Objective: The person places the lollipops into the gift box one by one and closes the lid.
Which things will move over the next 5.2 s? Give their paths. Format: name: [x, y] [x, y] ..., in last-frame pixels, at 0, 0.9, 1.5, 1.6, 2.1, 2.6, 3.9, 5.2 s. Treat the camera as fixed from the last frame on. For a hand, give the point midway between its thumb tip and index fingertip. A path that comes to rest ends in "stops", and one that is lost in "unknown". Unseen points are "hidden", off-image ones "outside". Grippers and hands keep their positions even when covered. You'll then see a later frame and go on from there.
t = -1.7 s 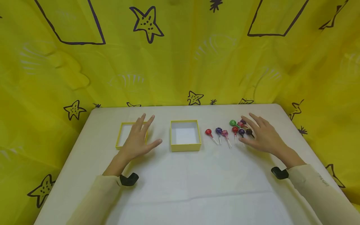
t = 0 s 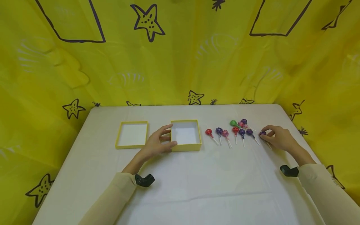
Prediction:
purple lollipop: [263, 134] [263, 125] [247, 113] [242, 111] [216, 108] [187, 118] [176, 141] [177, 143]
right hand: [264, 135] [264, 126] [248, 115] [244, 113] [218, 110] [190, 120] [178, 144] [186, 136]

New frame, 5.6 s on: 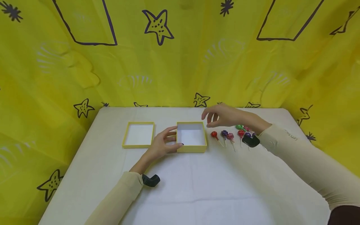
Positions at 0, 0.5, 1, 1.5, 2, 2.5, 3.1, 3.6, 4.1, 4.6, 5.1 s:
purple lollipop: [249, 125] [249, 125] [249, 125] [249, 125] [250, 125] [250, 125] [254, 123] [255, 119] [251, 109] [234, 108] [212, 113]
right hand: [208, 125] [235, 113] [245, 116] [250, 122] [251, 126] [253, 127] [256, 124] [258, 120] [253, 109] [237, 109] [214, 115]

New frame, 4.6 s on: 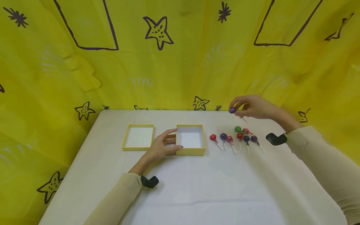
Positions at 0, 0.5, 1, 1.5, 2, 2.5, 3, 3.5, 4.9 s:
purple lollipop: [232, 111] [210, 116] [190, 128] [184, 138] [182, 143] stops
right hand: [236, 112] [213, 118] [192, 130] [186, 140] [184, 145] [182, 146] [182, 146] [183, 146] [221, 123]

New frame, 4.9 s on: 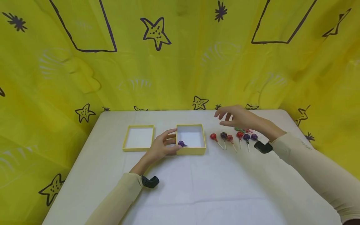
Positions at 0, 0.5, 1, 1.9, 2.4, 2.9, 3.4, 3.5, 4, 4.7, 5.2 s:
pink lollipop: [247, 131] hidden hidden [246, 130] [246, 130] [246, 130] [247, 129] [248, 127] [252, 120] [245, 107] [227, 106]
right hand: [221, 122] [235, 123] [244, 126] [247, 131] [248, 131] [247, 131] [248, 130] [249, 129] [253, 121] [246, 109] [228, 108]

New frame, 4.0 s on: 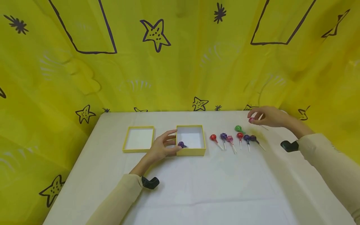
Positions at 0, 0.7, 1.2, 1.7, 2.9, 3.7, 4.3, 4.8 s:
pink lollipop: [251, 121] [245, 107] [227, 107] [208, 109] [187, 133] [182, 139] stops
right hand: [252, 121] [246, 110] [228, 109] [209, 111] [188, 135] [183, 141] stops

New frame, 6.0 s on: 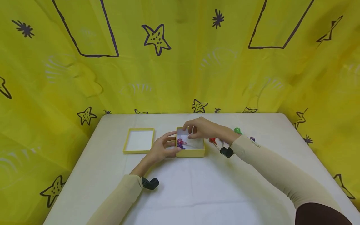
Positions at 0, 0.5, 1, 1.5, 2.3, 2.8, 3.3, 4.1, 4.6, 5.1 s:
red lollipop: [212, 140] [212, 140] [212, 140] [212, 140] [213, 139] [213, 139] [212, 135] [206, 123] [196, 123] [188, 127]
right hand: [189, 135] [196, 129] [207, 128] [213, 137] [214, 143] [214, 143] [214, 139] [209, 127] [199, 127] [192, 129]

